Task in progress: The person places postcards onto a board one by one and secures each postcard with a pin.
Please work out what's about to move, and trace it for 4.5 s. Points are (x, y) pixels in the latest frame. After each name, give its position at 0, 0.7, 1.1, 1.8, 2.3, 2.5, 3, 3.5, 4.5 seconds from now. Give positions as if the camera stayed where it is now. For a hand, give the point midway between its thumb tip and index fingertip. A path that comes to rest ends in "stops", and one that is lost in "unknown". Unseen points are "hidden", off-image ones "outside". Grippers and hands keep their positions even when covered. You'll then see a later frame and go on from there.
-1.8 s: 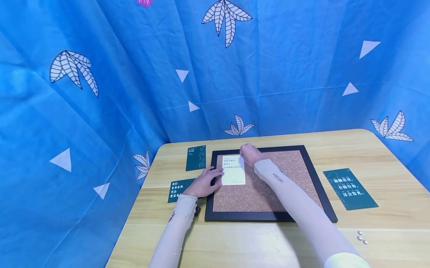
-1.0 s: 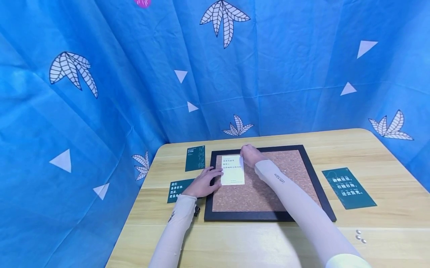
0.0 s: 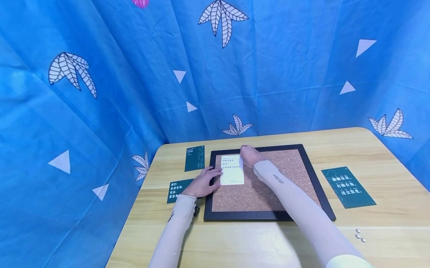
right hand: (241, 157) (241, 157) (240, 158) (240, 159) (251, 157) (256, 152) (273, 155) (290, 156) (331, 163)

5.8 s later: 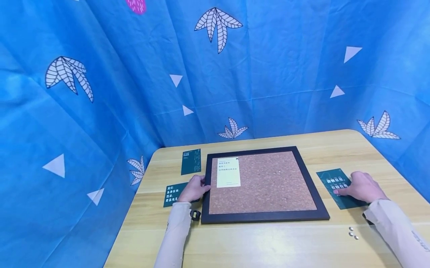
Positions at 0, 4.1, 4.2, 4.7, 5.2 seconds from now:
dark green postcard with three lines of white text: (342, 188) (342, 184) (341, 184) (337, 177) (328, 170)
right hand: (342, 190) (351, 182) (350, 183) (348, 177) (339, 171)

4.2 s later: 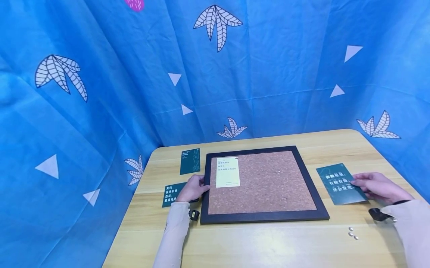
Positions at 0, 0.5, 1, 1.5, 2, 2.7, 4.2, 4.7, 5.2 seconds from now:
dark green postcard with three lines of white text: (341, 184) (337, 177) (328, 170) (313, 163) (298, 157) (280, 157) (259, 166) (257, 168) (256, 169)
right hand: (350, 183) (348, 177) (339, 171) (322, 164) (306, 157) (287, 155) (265, 163) (263, 166) (262, 168)

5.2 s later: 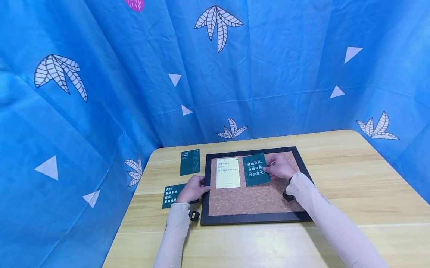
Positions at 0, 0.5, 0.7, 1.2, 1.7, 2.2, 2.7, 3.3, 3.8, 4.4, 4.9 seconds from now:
left hand: (206, 183) (206, 182) (206, 183) (206, 183) (206, 182) (208, 183) (205, 181) (223, 174) (242, 180) stops
right hand: (263, 168) (263, 169) (263, 168) (263, 170) (263, 171) (263, 172) (263, 172) (262, 172) (263, 172) (262, 172) (275, 168)

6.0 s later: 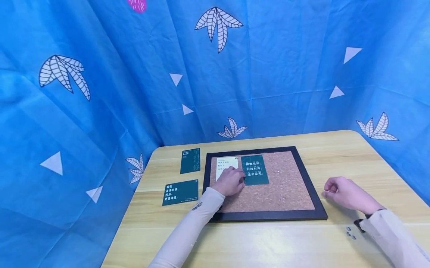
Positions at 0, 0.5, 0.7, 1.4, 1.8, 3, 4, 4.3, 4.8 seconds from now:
silver thumbtack: (348, 229) (348, 229) (348, 229) (348, 229) hidden (339, 215) (318, 193) (309, 187) (304, 179)
right hand: (323, 194) (338, 214) (339, 219) (338, 231) (341, 229) (338, 215) (316, 195) (309, 189) (304, 181)

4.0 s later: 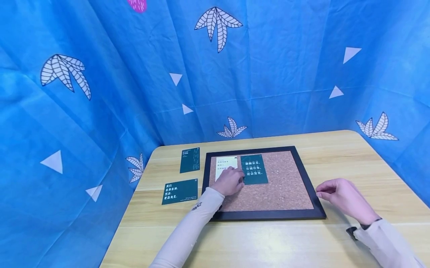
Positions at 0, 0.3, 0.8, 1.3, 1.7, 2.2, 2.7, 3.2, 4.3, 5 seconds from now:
silver thumbtack: (317, 193) (308, 187) (303, 178) (299, 172) (295, 166) (290, 160) (283, 153) (277, 151) (266, 149) (261, 152)
right hand: (315, 194) (308, 189) (303, 181) (298, 174) (295, 168) (289, 162) (282, 156) (276, 152) (266, 149) (261, 153)

